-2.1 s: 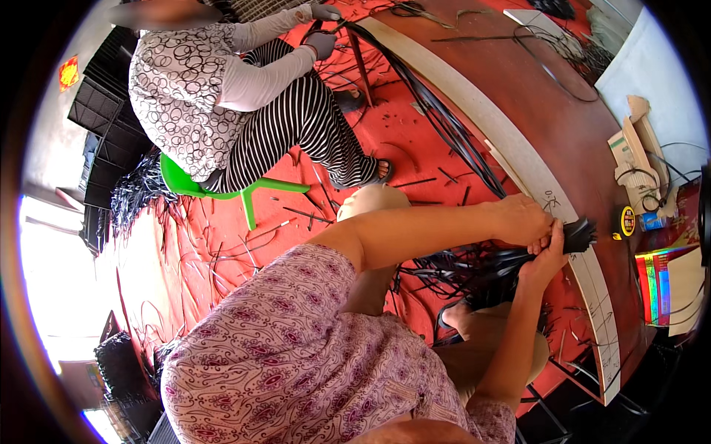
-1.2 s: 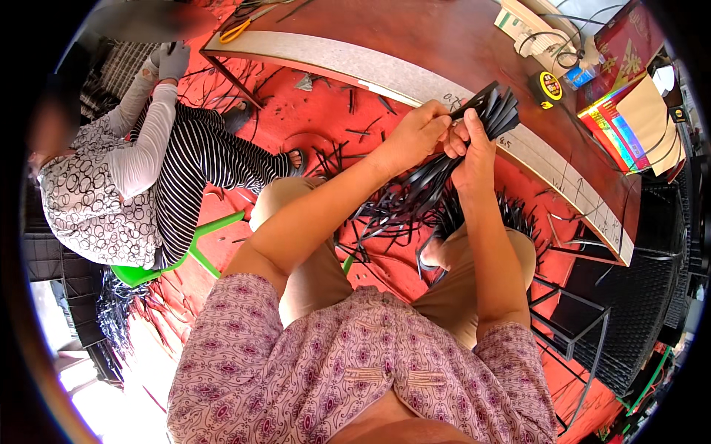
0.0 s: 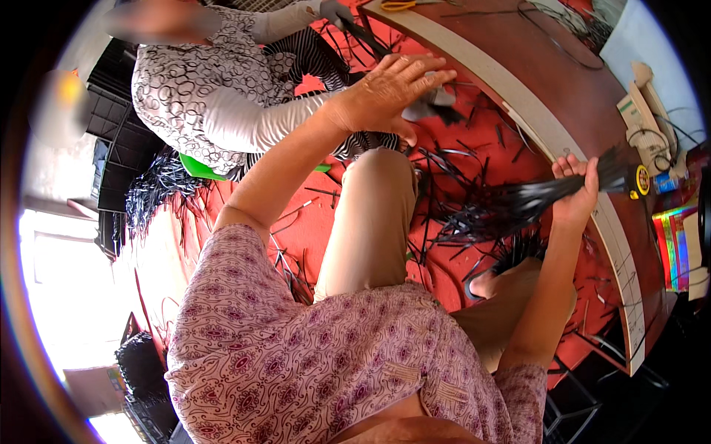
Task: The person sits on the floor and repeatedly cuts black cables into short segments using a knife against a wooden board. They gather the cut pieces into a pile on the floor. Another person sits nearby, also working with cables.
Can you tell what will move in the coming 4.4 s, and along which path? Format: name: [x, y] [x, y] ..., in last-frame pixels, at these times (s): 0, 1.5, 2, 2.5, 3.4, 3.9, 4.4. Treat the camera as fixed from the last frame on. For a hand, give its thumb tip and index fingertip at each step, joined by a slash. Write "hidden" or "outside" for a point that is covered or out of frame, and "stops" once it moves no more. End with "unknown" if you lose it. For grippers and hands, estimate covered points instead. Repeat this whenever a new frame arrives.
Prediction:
thick bundle of black strips: [533, 198] [559, 222] [556, 237] [556, 231] [549, 227] [544, 225] [537, 230]
thin bunch of black strips: [378, 47] [425, 49] [491, 100] [486, 92] [478, 86] [502, 114] [487, 137]
left hand: [416, 127]/[454, 73] [510, 83]/[484, 89] [561, 184]/[558, 174] [563, 187]/[559, 178] [573, 183]/[566, 176] [592, 169]/[575, 178] [583, 164]/[579, 169]
right hand: [597, 162]/[582, 171] [622, 195]/[606, 206] [613, 201]/[606, 210] [600, 197]/[600, 187] [585, 190]/[587, 183] [581, 185]/[581, 178] [551, 184]/[560, 188]

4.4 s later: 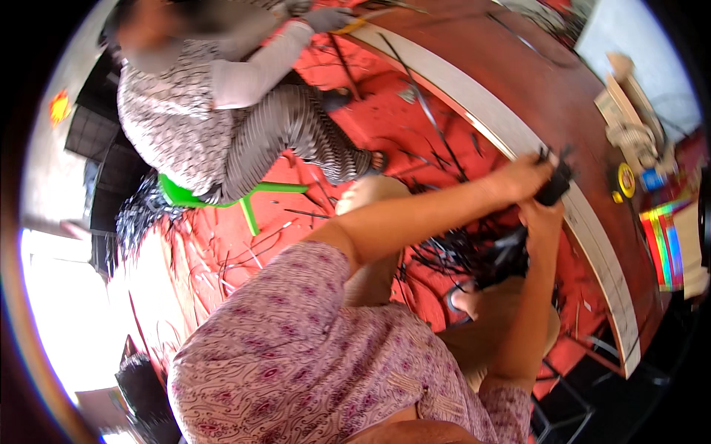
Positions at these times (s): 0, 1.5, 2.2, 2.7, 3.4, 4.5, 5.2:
thick bundle of black strips: [509, 235] [488, 203] [494, 204] [493, 204] [490, 207] [516, 212] [522, 218]
thin bunch of black strips: hidden hidden [155, 35] [155, 35] [155, 35] [340, 82] [393, 78]
left hand: [553, 161]/[551, 167] [321, 156]/[326, 162] [336, 158]/[340, 162] [274, 157]/[262, 161] [285, 137]/[206, 113] [439, 110]/[443, 96] [502, 109]/[489, 110]
right hand: [520, 186]/[530, 189] [528, 136]/[524, 156] [531, 134]/[528, 152] [531, 134]/[531, 155] [531, 135]/[529, 155] [580, 157]/[573, 175] [582, 171]/[579, 177]

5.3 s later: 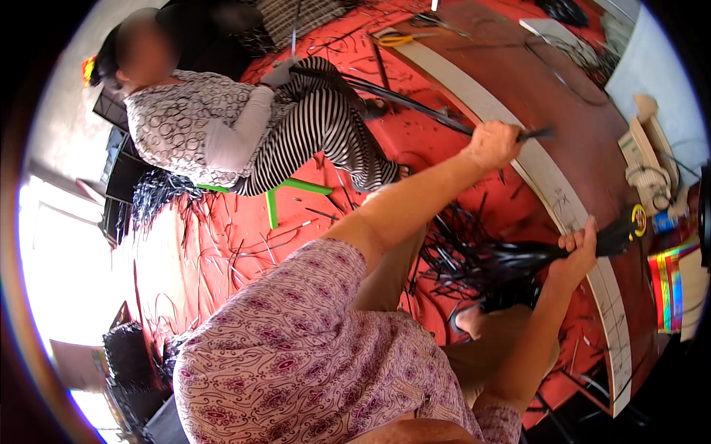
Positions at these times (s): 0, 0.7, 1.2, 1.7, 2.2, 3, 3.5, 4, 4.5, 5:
thick bundle of black strips: [531, 255] [538, 262] [527, 263] [525, 262] [525, 262] [521, 266] [517, 256] [506, 219] [517, 217] [549, 239]
thin bunch of black strips: [413, 105] [466, 134] [464, 129] [458, 126] [460, 124] [481, 178] hidden hidden hidden hidden
thin bunch of black strips: hidden hidden hidden hidden hidden hidden hidden [370, 51] [381, 55] [426, 92]
left hand: [525, 141]/[517, 140] [537, 201]/[536, 192] [541, 207]/[533, 198] [536, 200]/[532, 192] [542, 198]/[534, 190] [576, 206]/[566, 200] [568, 192]/[560, 187] [557, 178]/[534, 173] [386, 55]/[377, 56] [510, 130]/[495, 130]
right hand: [593, 219]/[590, 227] [600, 230]/[591, 243] [591, 230]/[581, 252] [585, 226]/[578, 240] [585, 225]/[577, 236] [561, 221]/[565, 218] [541, 213]/[546, 219] [542, 177]/[542, 176] [556, 177]/[552, 173] [599, 207]/[596, 208]

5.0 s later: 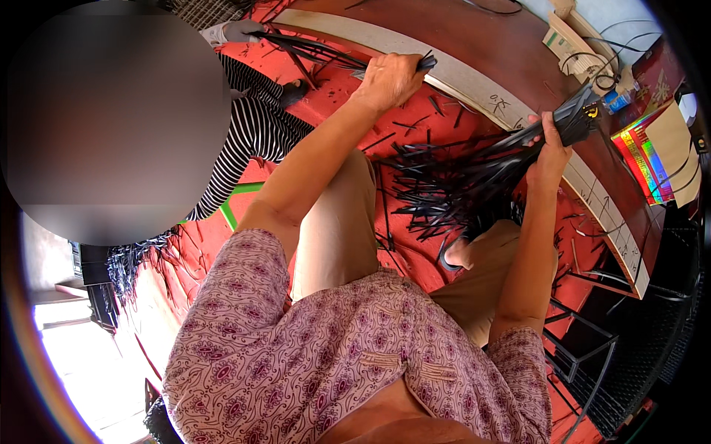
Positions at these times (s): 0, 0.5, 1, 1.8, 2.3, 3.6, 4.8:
thick bundle of black strips: [505, 158] [502, 160] [516, 176] [508, 189] [503, 188] [462, 152] [511, 182]
thin bunch of black strips: [333, 55] [348, 92] [393, 77] [379, 72] [380, 70] hidden hidden
thin bunch of black strips: hidden hidden hidden hidden hidden [283, 33] [375, 75]
left hand: [431, 65]/[416, 69] [480, 129]/[475, 128] [496, 135]/[490, 135] [496, 139]/[490, 139] [495, 140]/[488, 139] [399, 80]/[373, 53] [480, 128]/[470, 125]
right hand: [547, 114]/[545, 115] [545, 118]/[542, 122] [556, 131]/[556, 136] [538, 139]/[538, 142] [538, 141]/[546, 138] [477, 97]/[481, 100] [560, 131]/[559, 142]

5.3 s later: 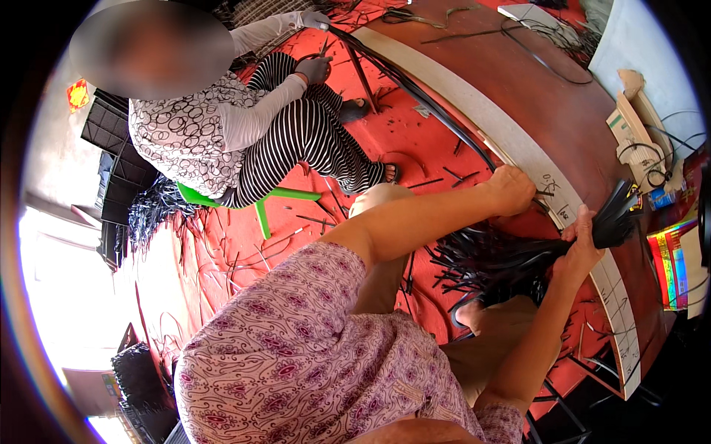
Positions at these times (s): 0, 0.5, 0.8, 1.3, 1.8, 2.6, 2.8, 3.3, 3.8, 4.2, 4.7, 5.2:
thick bundle of black strips: [533, 251] [523, 254] [531, 253] [513, 209] [492, 199] [529, 226] [532, 223] [540, 245] [532, 255] [529, 259] [520, 240] [494, 208]
thin bunch of black strips: [433, 108] [430, 107] [432, 131] [525, 142] hidden hidden hidden hidden hidden hidden hidden hidden
thin bunch of black strips: hidden hidden hidden hidden [322, 47] [344, 58] [351, 79] [428, 111] [436, 115] [431, 111] [531, 148] [504, 136]
left hand: [525, 198]/[518, 195] [529, 205]/[519, 200] [545, 197]/[535, 194] [538, 150]/[544, 168] [512, 126]/[517, 136] [365, 67]/[360, 80] [430, 105]/[421, 113] [520, 193]/[514, 189] [517, 211]/[514, 204] [525, 207]/[517, 200] [548, 148]/[554, 173] [522, 123]/[536, 166]
right hand: [585, 206]/[585, 214] [572, 206]/[573, 212] [570, 194]/[572, 200] [517, 179]/[532, 172] [508, 153]/[514, 159] [580, 168]/[582, 167] [584, 176]/[583, 180] [592, 194]/[591, 202] [585, 208]/[581, 227] [580, 211]/[577, 222] [536, 187]/[547, 186] [506, 171]/[516, 165]

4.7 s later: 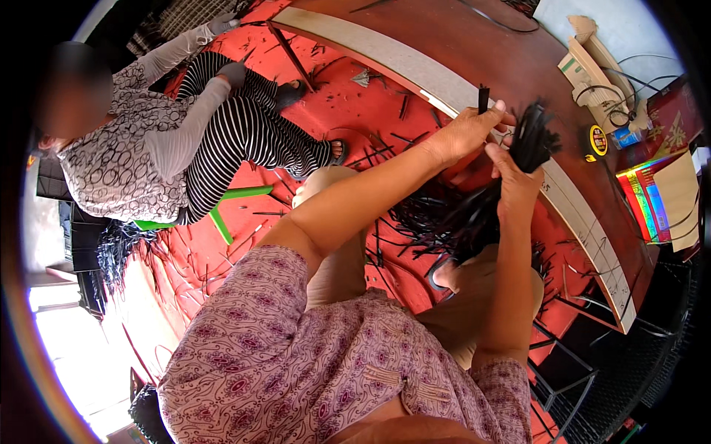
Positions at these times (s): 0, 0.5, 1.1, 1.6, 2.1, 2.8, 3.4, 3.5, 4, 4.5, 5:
thick bundle of black strips: [483, 200] [451, 171] [475, 174] [490, 182] [516, 185] [508, 216] [503, 224] [502, 223] [492, 198] [453, 177] [425, 168]
thin bunch of black strips: [482, 105] [451, 97] hidden hidden hidden hidden hidden hidden hidden hidden hidden
thin bunch of black strips: hidden [248, 35] [277, 24] [261, 36] [346, 144] [366, 86] [369, 86] [368, 86] [480, 146] [465, 99] hidden
left hand: [500, 104]/[510, 128] [470, 82]/[489, 123] [285, 40]/[266, 22] [320, 35]/[314, 45] [469, 220]/[484, 214] [476, 159]/[468, 154] [481, 169]/[472, 160] [481, 168]/[471, 159] [509, 120]/[518, 141] [472, 105]/[472, 120] [434, 75]/[460, 96]
right hand: [493, 145]/[504, 142] [458, 132]/[467, 124] [514, 118]/[516, 122] [543, 131]/[543, 138] [561, 132]/[561, 144] [565, 167]/[567, 174] [557, 173]/[557, 180] [555, 172]/[556, 179] [514, 147]/[523, 148] [456, 130]/[466, 118] [429, 116]/[435, 98]

